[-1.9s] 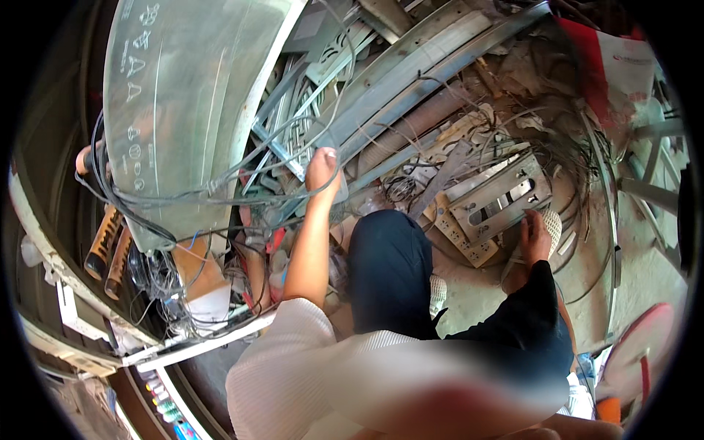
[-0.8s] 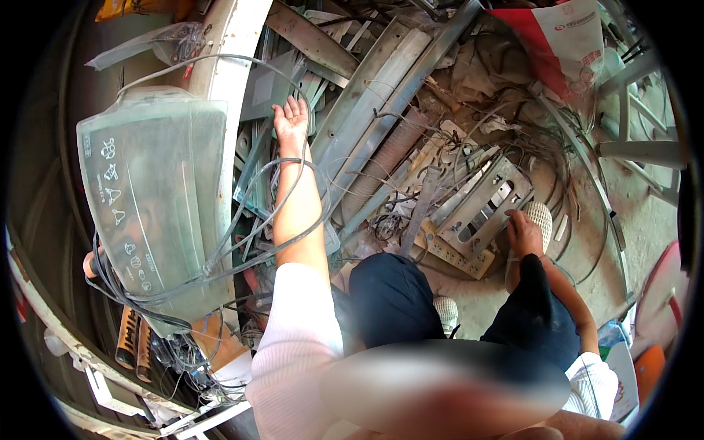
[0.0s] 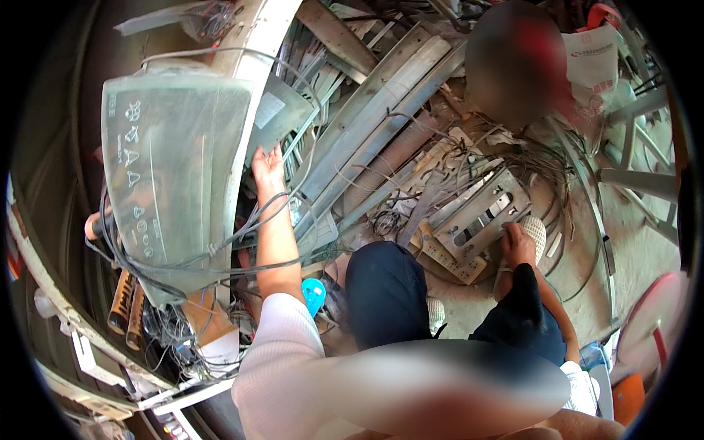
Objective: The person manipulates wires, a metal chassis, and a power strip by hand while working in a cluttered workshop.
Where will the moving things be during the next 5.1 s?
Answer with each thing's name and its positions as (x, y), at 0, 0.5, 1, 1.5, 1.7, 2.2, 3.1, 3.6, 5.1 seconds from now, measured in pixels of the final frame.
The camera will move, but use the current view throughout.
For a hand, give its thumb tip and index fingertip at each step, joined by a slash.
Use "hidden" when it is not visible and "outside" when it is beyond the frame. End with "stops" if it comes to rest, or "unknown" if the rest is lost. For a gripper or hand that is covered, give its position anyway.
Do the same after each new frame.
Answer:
grey metal panel with white label: (277, 112) (286, 181) (328, 188) (273, 144) (262, 131) (262, 131) (262, 131) (262, 131) hidden
wide galvanized metal channel: (380, 110) (380, 110) (380, 110) (380, 110) (380, 110) (380, 110) (362, 118) (304, 133) (265, 142)
left hand: (258, 145)/(260, 135) (275, 229)/(280, 219) (314, 248)/(318, 239) (245, 182)/(248, 173) (235, 174)/(240, 171) (347, 152)/(330, 134) (343, 163)/(318, 145) (298, 183)/(272, 174) (245, 156)/(235, 155)

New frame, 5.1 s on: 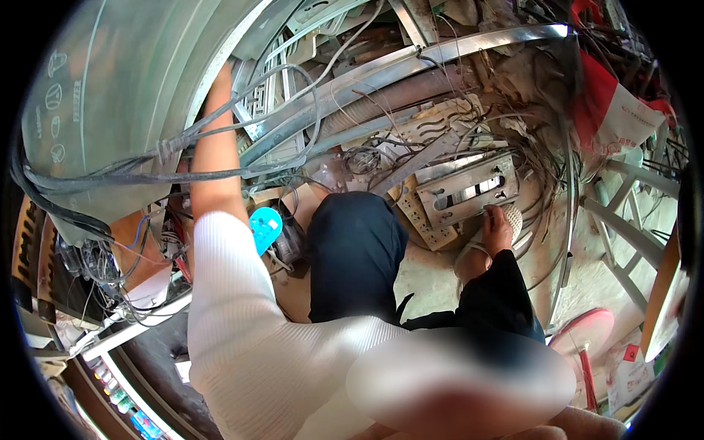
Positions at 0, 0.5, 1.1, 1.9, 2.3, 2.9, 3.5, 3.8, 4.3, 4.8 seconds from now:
long shiny metal rail: (385, 70) (385, 70) (385, 70) (385, 70) (385, 70) (385, 70) (385, 70) (385, 70) (385, 70) (415, 65)
short black square tube: hidden hidden hidden (324, 62) (313, 68) (445, 142) (566, 262) (567, 267) (567, 268) (570, 275)
left hand: (230, 43)/(216, 40) (256, 41)/(232, 32) (324, 83)/(321, 81) (322, 72)/(326, 54) (312, 87)/(302, 60) (420, 167)/(436, 154) (452, 204)/(459, 191) unknown
right hand: (489, 214)/(490, 209) (489, 214)/(490, 209) (490, 214)/(491, 208) (489, 222)/(489, 216) (489, 220)/(489, 216) (471, 165)/(458, 159) (559, 269)/(570, 266) (567, 279)/(572, 275) (559, 271)/(574, 269) (547, 241)/(558, 233)

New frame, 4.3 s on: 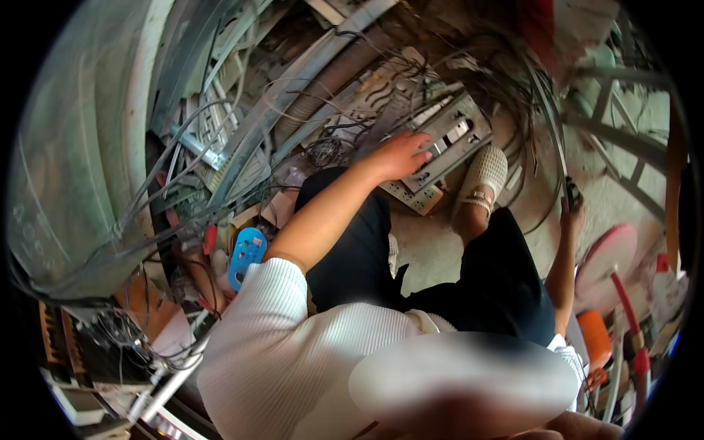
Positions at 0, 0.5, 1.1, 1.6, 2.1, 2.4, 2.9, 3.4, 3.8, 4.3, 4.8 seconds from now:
long shiny metal rail: (288, 88) (331, 45) (338, 37) (296, 46) (179, 99) (181, 91) (181, 103) hidden hidden hidden hidden
narrow grey metal rail: hidden hidden hidden (297, 73) (297, 73) (297, 73) (297, 73) (287, 78) (185, 117) (158, 131) hidden
left hand: (428, 156)/(428, 140) (340, 58)/(313, 36) (321, 69)/(300, 54) (262, 97)/(247, 79) (185, 123)/(161, 119) (175, 100)/(155, 100) (241, 96)/(227, 73) (266, 111)/(259, 99) (219, 104)/(207, 87) (179, 94)/(168, 82) (202, 100)/(192, 81)
right hand: (563, 198)/(579, 192) (538, 173)/(547, 161) (457, 162)/(459, 145) (461, 160)/(462, 143) stops

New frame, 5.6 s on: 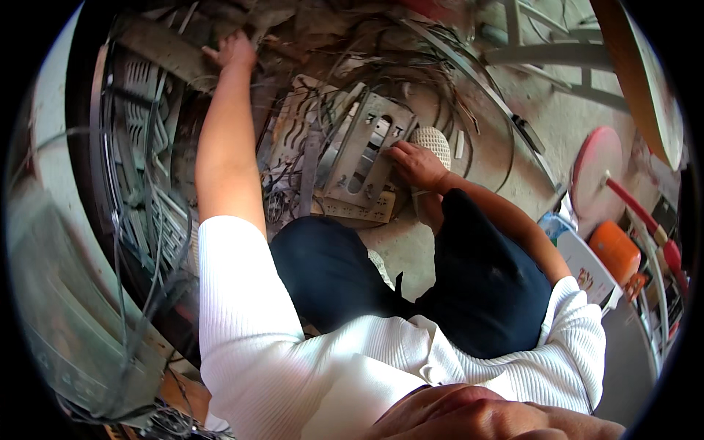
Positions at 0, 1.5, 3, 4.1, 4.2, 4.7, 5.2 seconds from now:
long dark metal bar: hidden hidden (363, 70) (444, 111) (439, 105) (420, 92) (374, 85)
rusty brown metal bar: hidden hidden hidden hidden hidden (196, 119) (177, 141)
left hand: (243, 46)/(235, 29) (371, 140)/(374, 119) (211, 123)/(202, 121) (192, 114)/(188, 112) (196, 115)/(191, 112) (195, 147)/(191, 150) (187, 176)/(186, 180)
right hand: (400, 165)/(390, 154) (401, 165)/(390, 152) (413, 111)/(410, 104) (485, 154)/(483, 141) (484, 153)/(483, 139) (466, 144)/(463, 131) (430, 138)/(426, 124)

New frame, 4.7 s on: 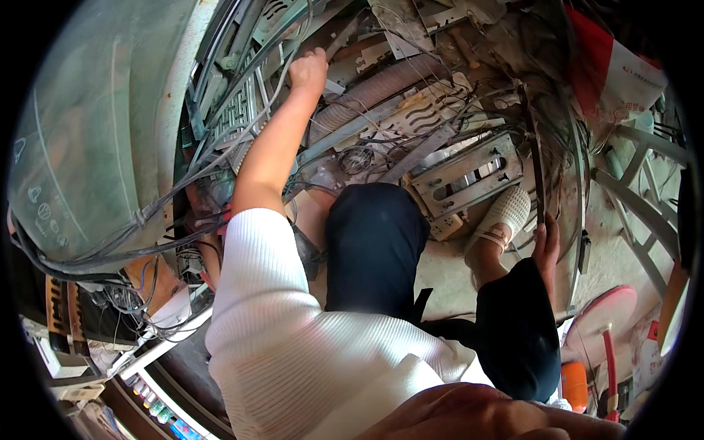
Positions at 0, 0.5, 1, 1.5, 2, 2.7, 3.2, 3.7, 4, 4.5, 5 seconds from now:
long dark metal bar: (537, 159) (512, 129) (528, 125) (560, 127) (542, 99) hidden hidden hidden hidden hidden hidden
rusty brown metal bar: (341, 38) (318, 43) (474, 69) (419, 133) (382, 148) (372, 94) (398, 79) (511, 125) (562, 173) (570, 269) (563, 324)
left hand: (322, 61)/(316, 60) (304, 80)/(298, 82) (450, 51)/(441, 52) (423, 105)/(416, 106) (408, 121)/(406, 119) (359, 101)/(363, 99) (379, 81)/(378, 75) (455, 116)/(459, 109) (503, 149)/(505, 143) (517, 169)/(517, 151) (507, 178)/(509, 159)
right hand: (543, 225)/(546, 214) (525, 202)/(527, 188) (529, 191)/(534, 180) (554, 177)/(561, 167) (546, 152)/(557, 141) (476, 85)/(482, 61) (507, 149)/(508, 137) (488, 155)/(483, 139) (487, 164)/(482, 151) (541, 223)/(540, 224) (541, 308)/(547, 312)

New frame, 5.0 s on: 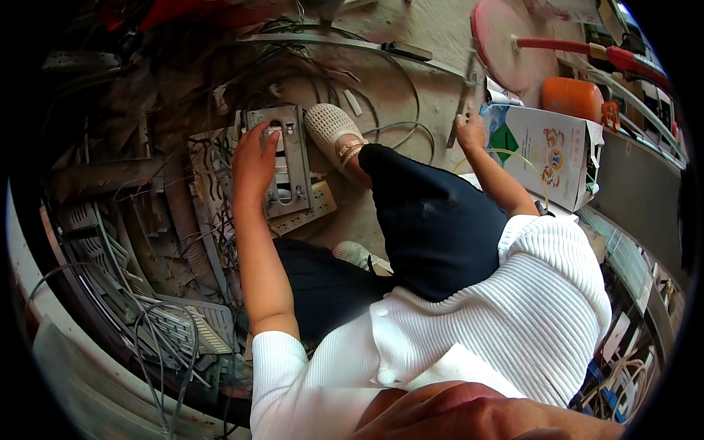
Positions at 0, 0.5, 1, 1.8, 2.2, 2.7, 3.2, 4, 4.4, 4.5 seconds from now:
short black square tube: (410, 51) (410, 51) (399, 49) (406, 49) (402, 56) (403, 54) (348, 54) (255, 24) (186, 79) (202, 121)
short dark square tube: hidden hidden hidden (399, 55) (397, 57) (396, 56) (334, 58) (187, 139) (198, 147) (197, 144)
rusty brown metal bar: (464, 101) (429, 98) stops
left hand: (276, 132)/(265, 122) (274, 135)/(261, 126) (264, 143)/(254, 135) (270, 141)/(259, 132) (271, 143)/(258, 133) (272, 144)/(259, 133) (272, 118)/(267, 109) (198, 141)/(199, 137) stops
right hand: (459, 115)/(467, 108) (417, 65)/(422, 48) (410, 46)/(407, 38) (410, 55)/(414, 47) (409, 58)/(409, 51) (411, 58)/(411, 51) (343, 56)/(342, 54) (250, 47)/(256, 18) (210, 101)/(187, 84) (218, 116)/(196, 98)

